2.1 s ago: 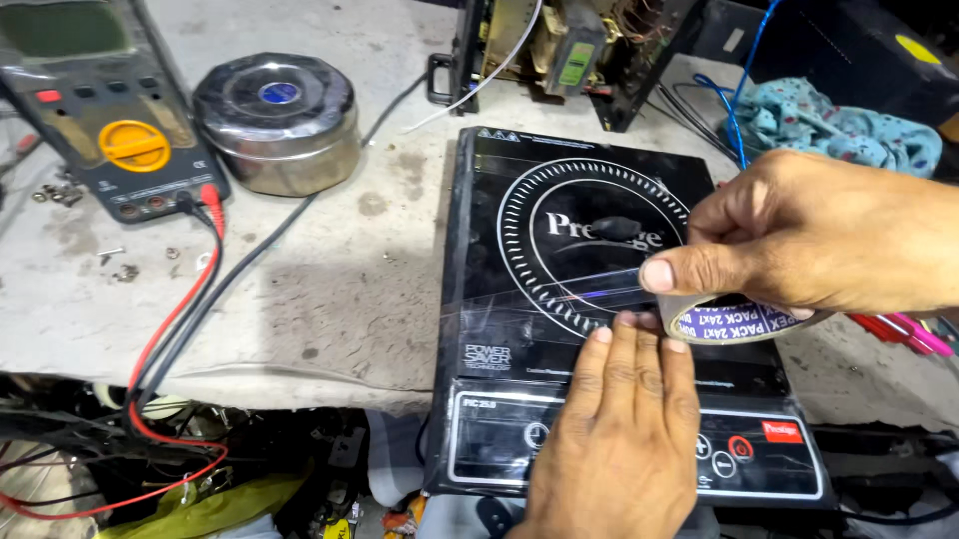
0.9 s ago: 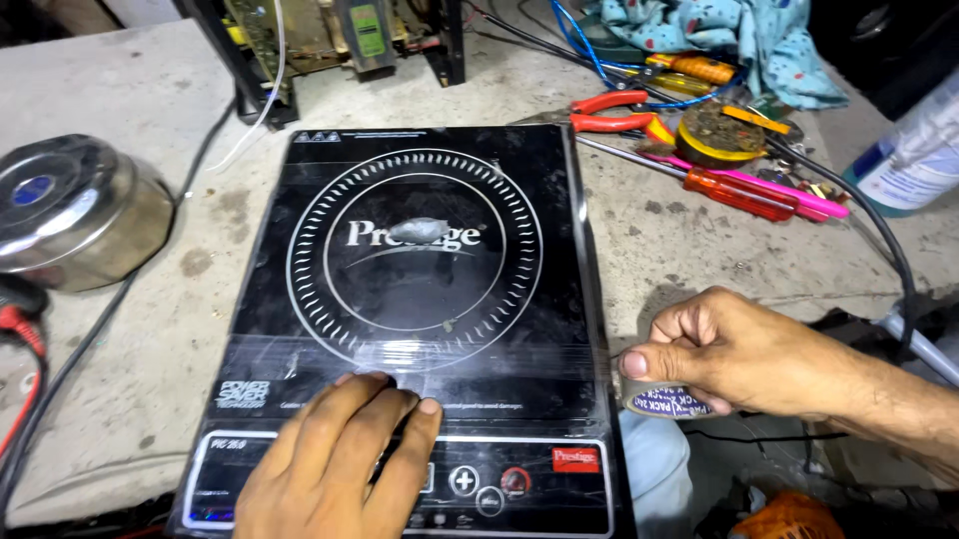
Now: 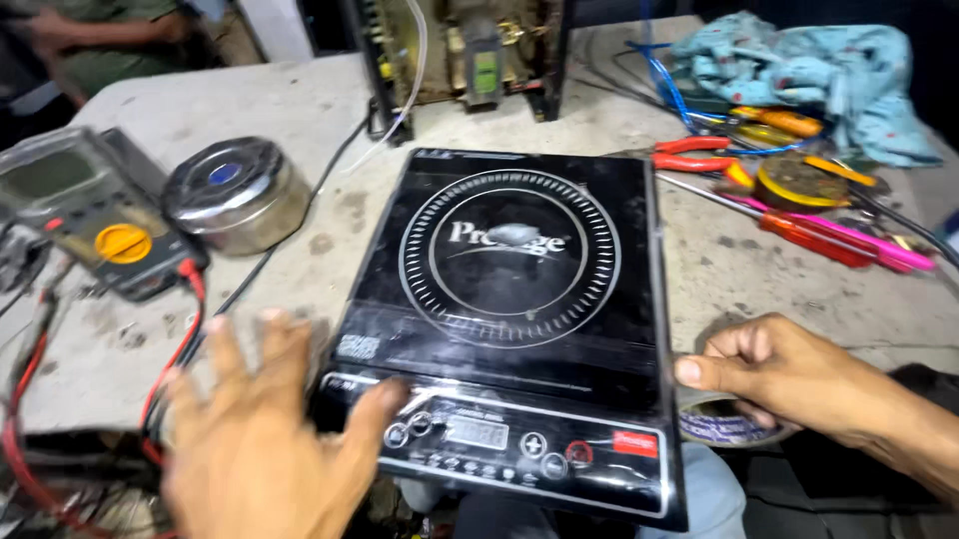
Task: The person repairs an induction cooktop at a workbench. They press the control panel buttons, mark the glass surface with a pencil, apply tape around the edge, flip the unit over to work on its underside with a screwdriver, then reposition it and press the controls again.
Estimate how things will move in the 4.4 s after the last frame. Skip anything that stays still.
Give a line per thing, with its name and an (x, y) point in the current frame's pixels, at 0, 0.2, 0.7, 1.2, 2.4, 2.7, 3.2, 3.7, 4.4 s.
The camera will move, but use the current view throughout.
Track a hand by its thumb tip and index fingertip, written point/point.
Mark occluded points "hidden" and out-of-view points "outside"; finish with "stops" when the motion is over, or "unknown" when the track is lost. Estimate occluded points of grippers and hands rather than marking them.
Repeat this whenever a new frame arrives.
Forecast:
roll of clear tape: (731, 416) (718, 418) (724, 406) (767, 388) outside (851, 205) (803, 256) (803, 256) (785, 247)
left hand: (418, 367)/(306, 293) (530, 406)/(458, 288) (745, 407)/(807, 327) (767, 387)/(845, 369) (952, 326)/outside (792, 250)/(838, 241) (680, 535)/(635, 406) (657, 458)/(649, 410) (472, 282)/(448, 168)
right hand: (677, 364)/(719, 395) (679, 363)/(715, 399) (846, 377)/(813, 360) outside outside outside outside outside (804, 295)/(800, 271)

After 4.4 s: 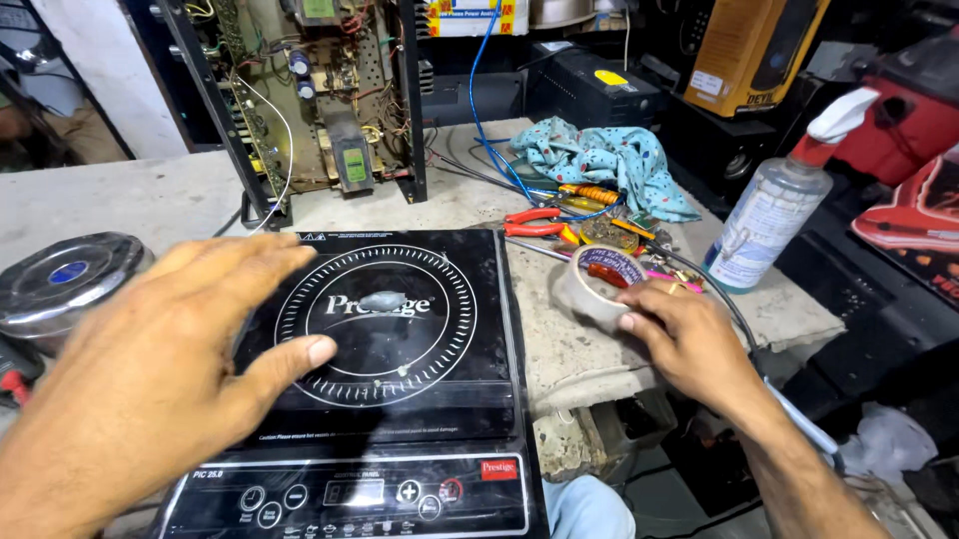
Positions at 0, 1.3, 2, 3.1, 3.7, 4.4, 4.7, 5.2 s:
black Prestige induction cooktop: (375, 374) (375, 374) (375, 374) (375, 374) (375, 374) (334, 386) (334, 409) (336, 431)
roll of clear tape: (602, 287) (490, 176) (517, 196) (494, 241) (555, 280) (563, 296) (577, 352) (569, 346)
left hand: (336, 345)/(308, 249) (256, 250)/(267, 263) (264, 276)/(272, 285) (292, 249)/(276, 272) (287, 226)/(233, 238) (503, 363)/(488, 243) (488, 423)/(461, 253) (499, 370)/(505, 247)
right hand: (622, 323)/(618, 305) (462, 123)/(472, 141) (488, 146)/(499, 160) (484, 194)/(495, 214) (517, 248)/(549, 265) (553, 251)/(559, 267) (578, 288)/(563, 309) (571, 281)/(552, 294)

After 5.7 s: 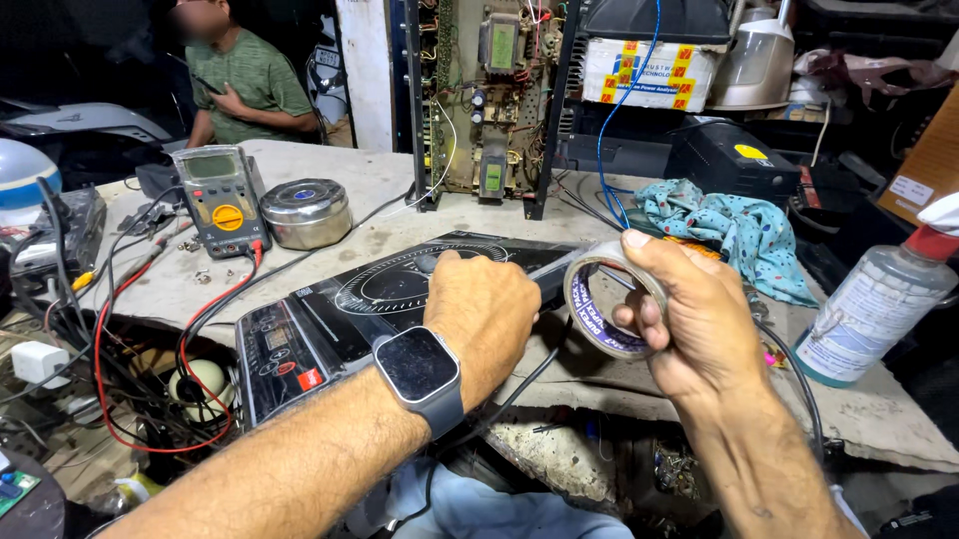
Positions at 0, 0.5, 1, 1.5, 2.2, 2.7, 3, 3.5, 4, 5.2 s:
black Prestige induction cooktop: (397, 307) (387, 300) (374, 243) (354, 224) (351, 220) (345, 216) (342, 214) (344, 209) (346, 210) (358, 217)
roll of clear tape: (616, 301) (556, 371) (512, 259) (487, 278) (473, 329) (467, 330) (466, 326) (463, 320) (463, 325) (454, 329)
left hand: (520, 321)/(501, 320) (519, 285)/(490, 242) (500, 154)/(465, 130) (494, 151)/(462, 102) (487, 199)/(466, 99) (477, 243)/(516, 60) (467, 243)/(509, 63) (462, 248)/(519, 89) (462, 214)/(498, 46) (458, 330)/(478, 295)
right hand: (638, 246)/(629, 262) (586, 326)/(562, 333) (559, 233)/(528, 252) (528, 251)/(502, 278) (501, 308)/(479, 323) (489, 305)/(468, 304) (473, 304)/(473, 294) (470, 302)/(473, 288) (462, 315)/(477, 295) (579, 372)/(593, 351)

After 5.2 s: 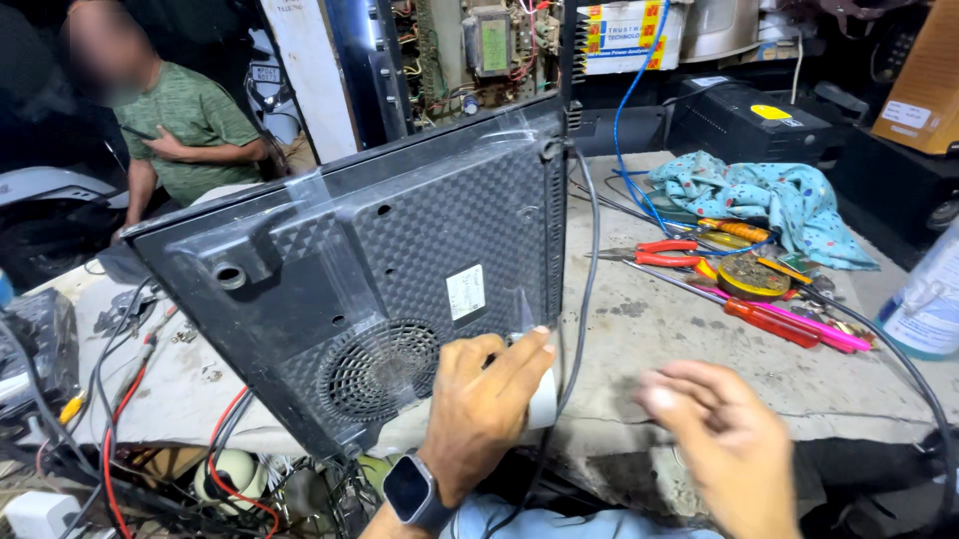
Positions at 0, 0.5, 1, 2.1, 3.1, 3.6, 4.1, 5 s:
black Prestige induction cooktop: (382, 277) (425, 264) (388, 281) (390, 278) (498, 278) (377, 275) stops
roll of clear tape: (527, 389) (537, 389) (540, 391) (555, 392) (526, 404) (560, 397) stops
soldering iron with pale blue handle: hidden hidden (903, 401) (758, 280) outside outside outside outside
left hand: (531, 388)/(548, 346) (546, 373)/(552, 348) (538, 382)/(553, 345) (564, 392)/(576, 361) (556, 398)/(544, 370) (557, 392)/(574, 358) (560, 383)/(577, 352) (563, 392)/(569, 361)

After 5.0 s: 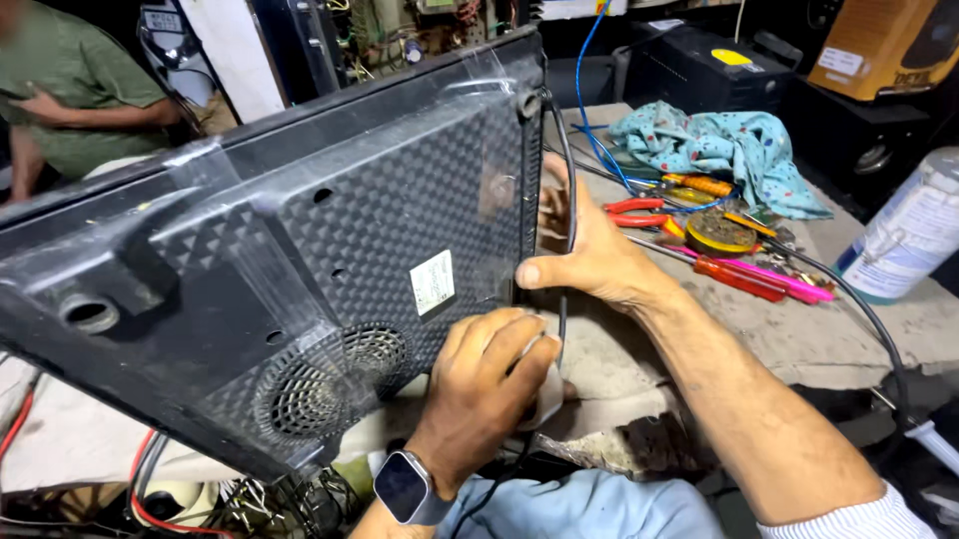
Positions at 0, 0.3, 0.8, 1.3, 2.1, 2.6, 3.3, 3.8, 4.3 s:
black Prestige induction cooktop: (315, 269) (326, 265) (349, 274) (363, 286) (552, 437) (462, 322) (424, 329) stops
roll of clear tape: (536, 389) (540, 390) (555, 518) outside outside outside (679, 313) (721, 223) (698, 219)
left hand: (541, 377)/(547, 344) (541, 376)/(553, 342) (541, 478)/(540, 470) (191, 534)/(56, 395) outside (521, 484)/(507, 435) (517, 530)/(514, 470) outside/(451, 507) (296, 463)/(234, 437)
right hand: (525, 272)/(550, 156) (489, 283)/(504, 183) (507, 285)/(528, 170) (535, 305)/(544, 182) (771, 432)/(718, 404) (549, 184)/(514, 196) outside/(593, 512) (710, 271)/(737, 228) (565, 290)/(562, 236)

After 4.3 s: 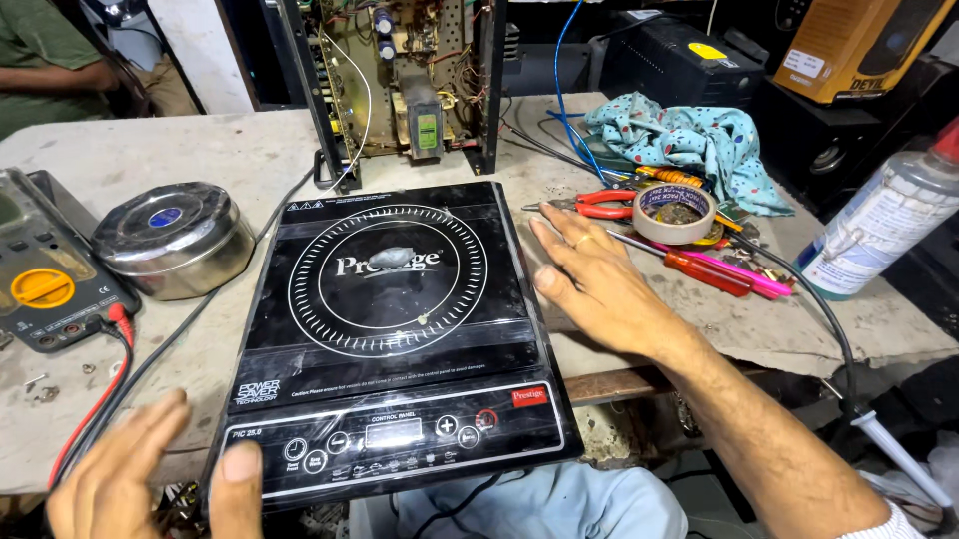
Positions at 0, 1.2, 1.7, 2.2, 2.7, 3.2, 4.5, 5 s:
left hand: (249, 463)/(178, 437) (216, 340)/(196, 321) (197, 339)/(196, 318) (188, 338)/(197, 314) (188, 340)/(197, 317) (178, 339)/(188, 317) (285, 530)/(151, 506) (312, 504)/(232, 429)
right hand: (537, 282)/(535, 226) (473, 311)/(517, 220) (490, 342)/(527, 255) (536, 264)/(537, 246) (580, 249)/(548, 237) (630, 239)/(585, 220) (535, 122)/(520, 154) (549, 159)/(543, 218)

